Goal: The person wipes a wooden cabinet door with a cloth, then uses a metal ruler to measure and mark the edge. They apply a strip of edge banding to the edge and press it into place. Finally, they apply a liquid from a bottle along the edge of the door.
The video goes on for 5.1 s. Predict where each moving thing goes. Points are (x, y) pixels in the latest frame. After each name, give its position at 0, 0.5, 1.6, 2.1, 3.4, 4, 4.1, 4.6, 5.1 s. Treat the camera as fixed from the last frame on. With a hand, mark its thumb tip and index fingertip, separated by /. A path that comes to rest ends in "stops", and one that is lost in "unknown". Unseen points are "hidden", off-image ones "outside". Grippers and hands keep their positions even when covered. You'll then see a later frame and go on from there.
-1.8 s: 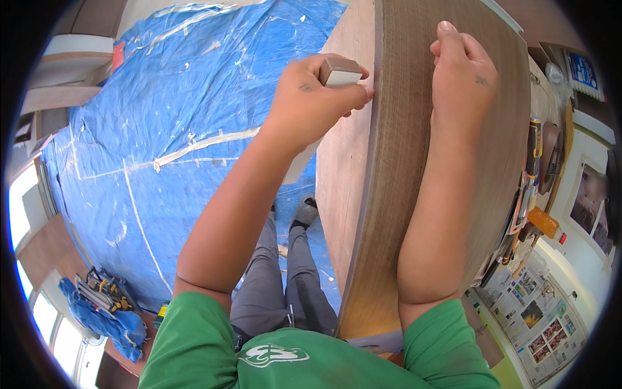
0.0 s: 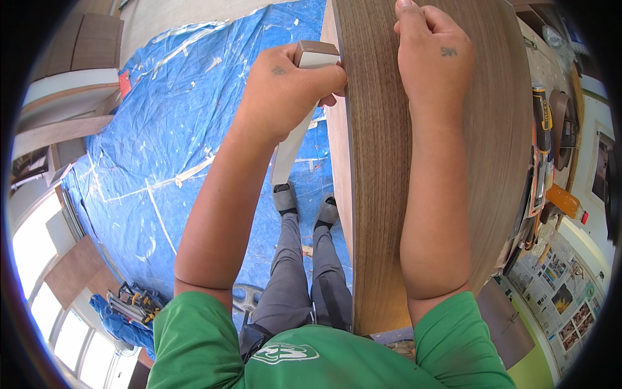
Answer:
white-faced wooden sanding stick: (296, 126) (304, 116) hidden (200, 275) (496, 253) (510, 226) (502, 230) (557, 229) (554, 181)
left hand: (342, 77)/(337, 71) (341, 76)/(339, 69) (250, 253)/(245, 250) (225, 242)/(219, 239) (333, 326)/(329, 318) (250, 293)/(239, 281) (255, 295)/(245, 284) (258, 292)/(247, 281) (257, 311)/(246, 301)
right hand: (411, 1)/(420, 38) outside/(420, 35) (421, 36)/(419, 31) (357, 325)/(356, 322) (475, 295)/(482, 280) (490, 267)/(494, 257) (486, 270)/(493, 257) (527, 260)/(535, 251) (545, 212)/(548, 203)

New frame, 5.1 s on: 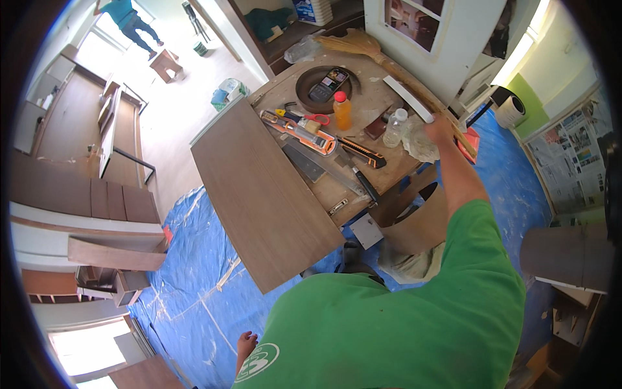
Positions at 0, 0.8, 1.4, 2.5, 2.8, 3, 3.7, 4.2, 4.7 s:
orange liquid bottle with red cap: (342, 111) (342, 111) (348, 120) (195, 166) (199, 162) (202, 159) (192, 161) (185, 168) (183, 180)
left hand: (255, 334)/(250, 331) (271, 330)/(267, 331) (295, 349)/(292, 350) (243, 214)/(229, 210) stops
right hand: (428, 125)/(431, 116) (347, 119)/(364, 105) (357, 114)/(354, 108) (202, 156)/(208, 153) (203, 151)/(209, 148) (205, 149)/(211, 146) (196, 155)/(199, 148) (195, 167)/(193, 154) (197, 179)/(191, 166)

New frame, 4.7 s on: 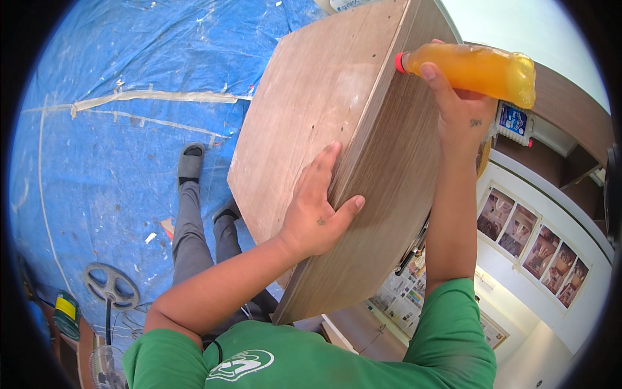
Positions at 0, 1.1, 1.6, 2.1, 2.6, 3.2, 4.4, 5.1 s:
orange liquid bottle with red cap: (468, 72) (464, 85) (467, 69) (459, 74) (466, 77) (459, 100) (465, 65) (471, 30)
right hand: (422, 68)/(453, 48) (419, 83)/(448, 59) (456, 63)/(459, 50) (458, 68)/(453, 56) (435, 72)/(456, 57) (411, 99)/(444, 70) (424, 56)/(443, 43) (441, 31)/(451, 24)

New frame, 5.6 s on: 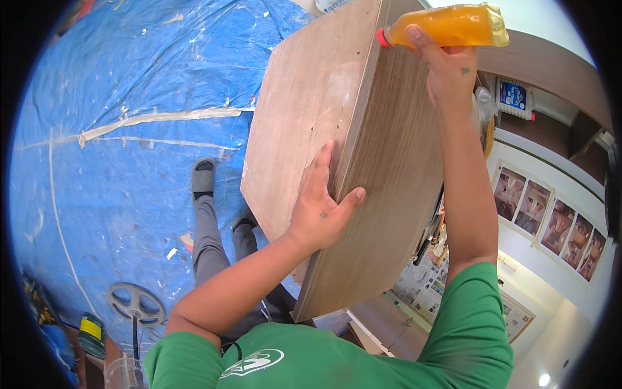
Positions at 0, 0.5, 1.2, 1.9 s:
orange liquid bottle with red cap: (445, 27) (445, 47) (435, 56) (472, 130)
right hand: (405, 37)/(420, 21) (400, 60)/(417, 39) (389, 64)/(405, 42) (459, 135)/(460, 109)

